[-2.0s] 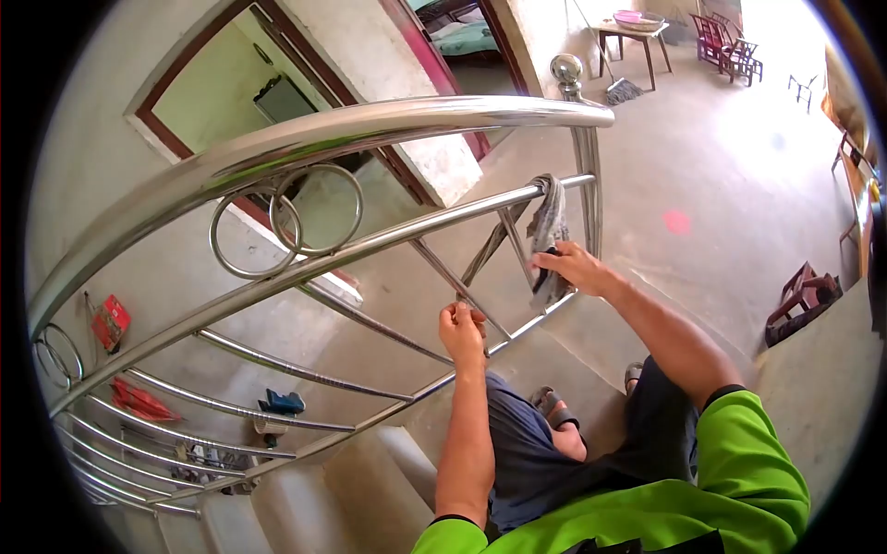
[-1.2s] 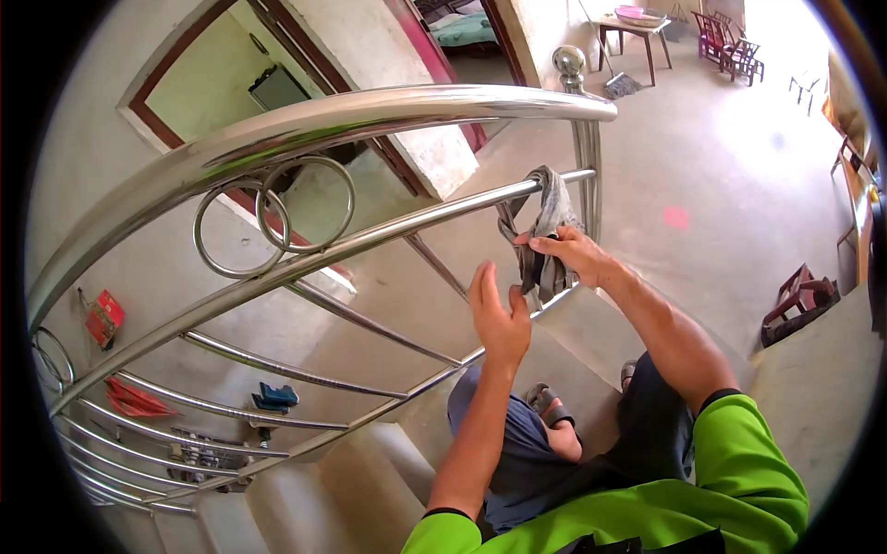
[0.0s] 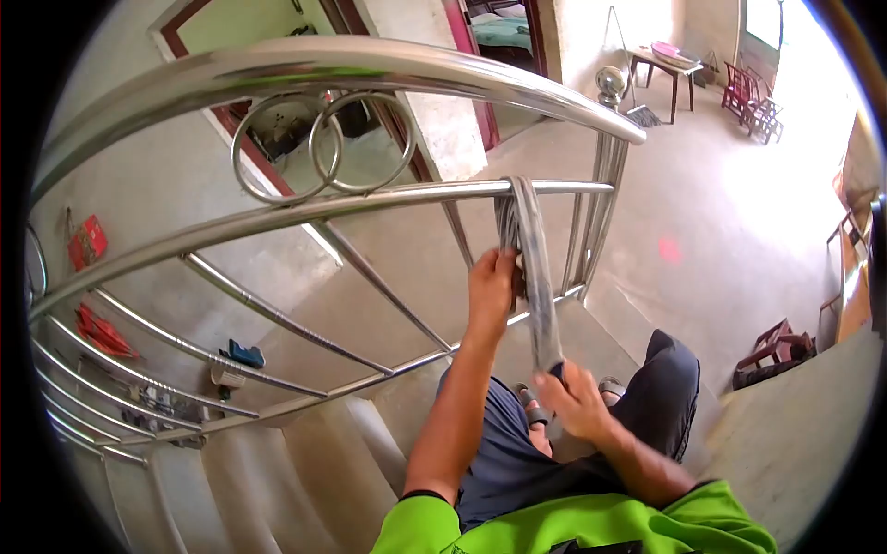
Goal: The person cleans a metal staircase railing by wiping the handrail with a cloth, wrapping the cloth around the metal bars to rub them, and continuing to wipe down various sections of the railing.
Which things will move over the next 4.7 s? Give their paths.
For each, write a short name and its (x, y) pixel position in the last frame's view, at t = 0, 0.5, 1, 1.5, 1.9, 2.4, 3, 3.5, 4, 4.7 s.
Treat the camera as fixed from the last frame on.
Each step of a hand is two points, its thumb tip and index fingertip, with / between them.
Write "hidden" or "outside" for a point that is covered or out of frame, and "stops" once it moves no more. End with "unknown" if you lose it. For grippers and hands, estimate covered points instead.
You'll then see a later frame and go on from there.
grey cleaning cloth: (529, 249) (519, 233) (502, 228) (495, 259) (502, 248) (505, 244) (507, 218) (536, 248) (534, 213) (541, 211)
left hand: (510, 247)/(517, 262) (500, 340)/(514, 350) (456, 296)/(473, 302) (435, 248)/(450, 253) (478, 289)/(494, 301) (485, 281)/(498, 288) (510, 359)/(518, 362) (510, 245)/(516, 255) (551, 307)/(551, 315) (548, 340)/(544, 346)
right hand: (543, 382)/(547, 389) (539, 304)/(534, 312) (563, 353)/(551, 358) (556, 404)/(544, 412) (557, 394)/(555, 404) (569, 400)/(562, 406) (557, 309)/(552, 318) (624, 380)/(619, 389) (601, 305)/(603, 315) (595, 286)/(596, 295)

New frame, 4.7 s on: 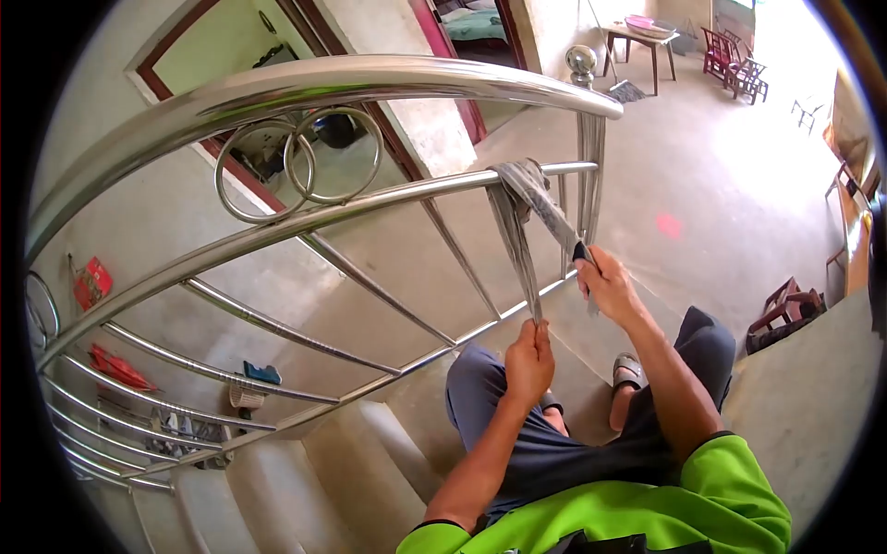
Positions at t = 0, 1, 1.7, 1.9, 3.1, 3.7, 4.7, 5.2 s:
grey cleaning cloth: (521, 197) (544, 192) (564, 183) (563, 179) (561, 189) (559, 191) (568, 201) (562, 188)
left hand: (544, 323)/(541, 329) (517, 311)/(516, 315) (507, 263)/(503, 277) (506, 270)/(503, 277) (546, 326)/(539, 330) (504, 260)/(505, 266) (555, 253)/(533, 222) (552, 272)/(553, 276)
right hand: (584, 263)/(586, 273) (634, 223)/(621, 205) (634, 213)/(633, 209) (628, 215)/(629, 215) (567, 220)/(561, 228) (593, 261)/(594, 265) (569, 206)/(563, 211) (602, 221)/(600, 228)

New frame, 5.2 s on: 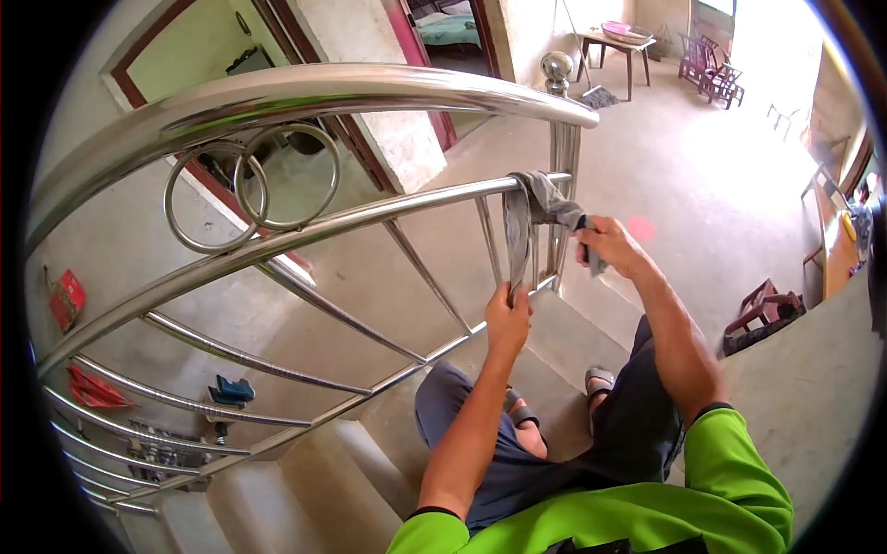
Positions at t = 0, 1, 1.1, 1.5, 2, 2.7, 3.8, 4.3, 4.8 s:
grey cleaning cloth: (535, 202) (510, 217) (515, 226) (527, 263) (527, 213) (541, 204) (573, 204) (566, 210) (546, 205)
left hand: (524, 291)/(526, 294) (509, 347)/(510, 346) (509, 319)/(509, 323) (489, 277)/(498, 280) (507, 326)/(508, 330) (546, 328)/(538, 329) (521, 270)/(519, 267) (532, 277)/(528, 280) (554, 364)/(553, 359)
right hand: (577, 237)/(575, 244) (581, 276)/(588, 281) (574, 328)/(581, 330) (582, 381)/(583, 387) (626, 258)/(626, 251) (617, 227)/(614, 229) (659, 227)/(652, 225) (633, 242)/(632, 243) (588, 229)/(593, 238)

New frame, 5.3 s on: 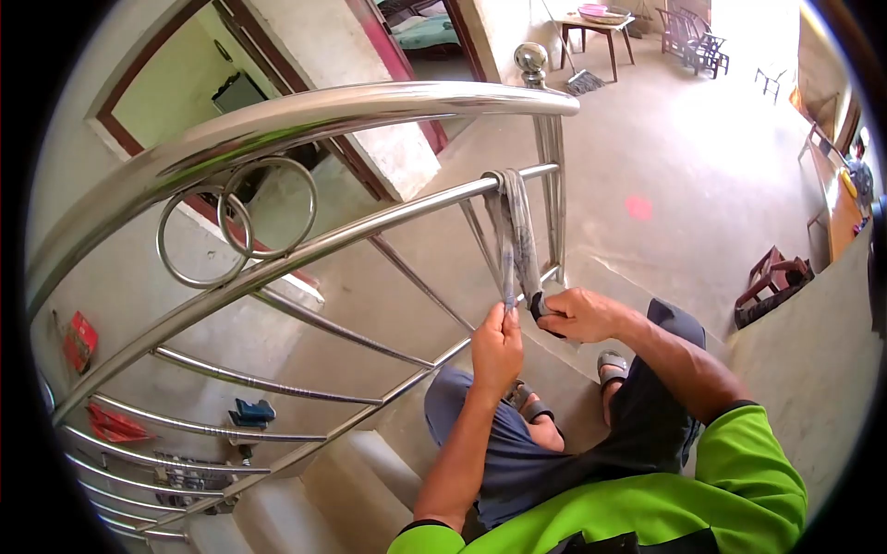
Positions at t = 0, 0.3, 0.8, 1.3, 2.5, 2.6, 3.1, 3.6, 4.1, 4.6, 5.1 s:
grey cleaning cloth: (514, 222) (514, 215) (495, 236) (497, 231) (512, 260) (519, 266) (500, 307) (506, 386) (262, 351) (335, 322) (398, 346)
left hand: (514, 312)/(515, 308) (538, 392)/(539, 383) (485, 334)/(495, 330) (512, 387)/(517, 381) (560, 439)/(558, 443) (555, 439)/(557, 430) (521, 361)/(504, 318) (527, 405)/(533, 376) (296, 331)/(291, 326) (333, 302)/(327, 299) (397, 337)/(392, 334)
right hand: (549, 323)/(560, 322) (549, 253)/(558, 266) (548, 346)/(548, 359) (537, 292)/(540, 307) (544, 312)/(525, 301) (548, 319)/(526, 310) (553, 418)/(551, 427) (515, 384)/(508, 364) (565, 301)/(562, 285) (571, 326)/(571, 312) (578, 337)/(578, 319)

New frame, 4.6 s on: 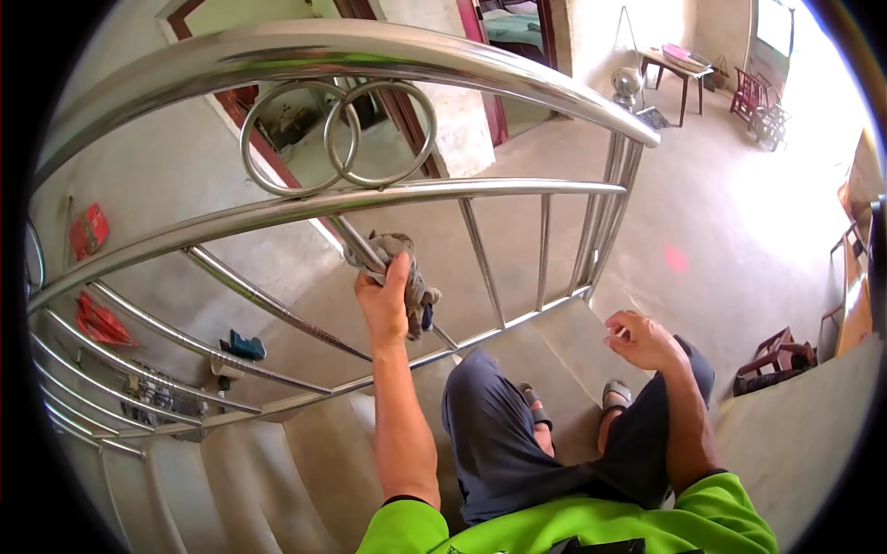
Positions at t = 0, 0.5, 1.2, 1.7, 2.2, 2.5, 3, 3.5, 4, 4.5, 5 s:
grey cleaning cloth: (399, 274) (439, 318) (365, 280) (218, 352) (67, 244) (155, 334) (133, 422) (127, 399) (88, 390) (107, 354) (118, 344)
left hand: (403, 253)/(397, 249) (441, 308)/(436, 304) (338, 265)/(355, 273) (184, 341)/(204, 331) (70, 227)/(70, 246) (169, 232)/(154, 230) (93, 392)/(102, 394) (85, 388)/(85, 387) unknown
right hand: (613, 340)/(615, 328) (615, 352)/(618, 336) (559, 39)/(558, 26) (501, 32)/(531, 73) (504, 32)/(520, 69) (515, 37)/(526, 63) (518, 29)/(540, 60) (514, 28)/(534, 64) stops

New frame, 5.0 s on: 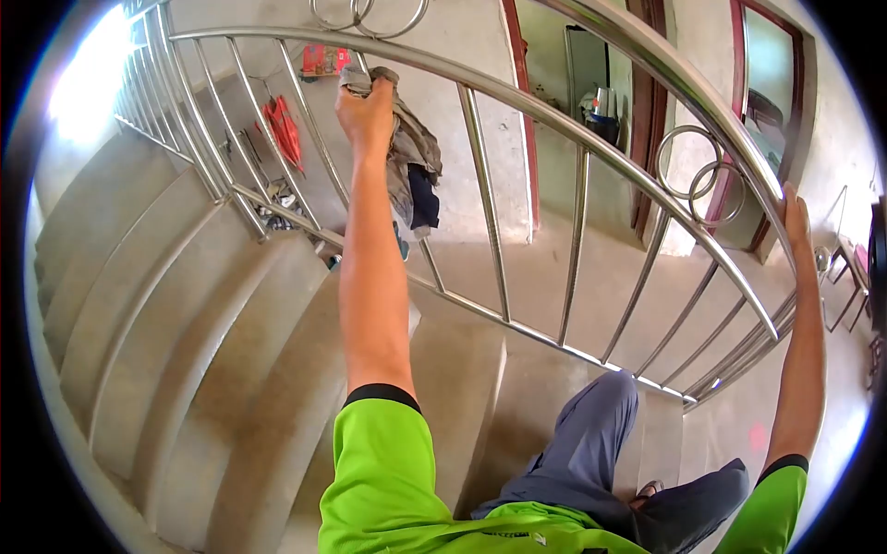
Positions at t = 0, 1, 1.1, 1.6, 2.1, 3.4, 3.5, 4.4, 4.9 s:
grey cleaning cloth: (409, 145) (432, 242) (419, 189) (399, 135) (446, 268) (508, 245) (512, 271) (429, 116) (465, 96)
left hand: (384, 78)/(375, 79) (417, 191)/(409, 191) (398, 128)/(390, 135) (381, 72)/(379, 77) (432, 232)/(432, 231) (501, 221)/(499, 216) (505, 249)/(505, 246) (371, 41)/(385, 45) (406, 37)/(436, 47)

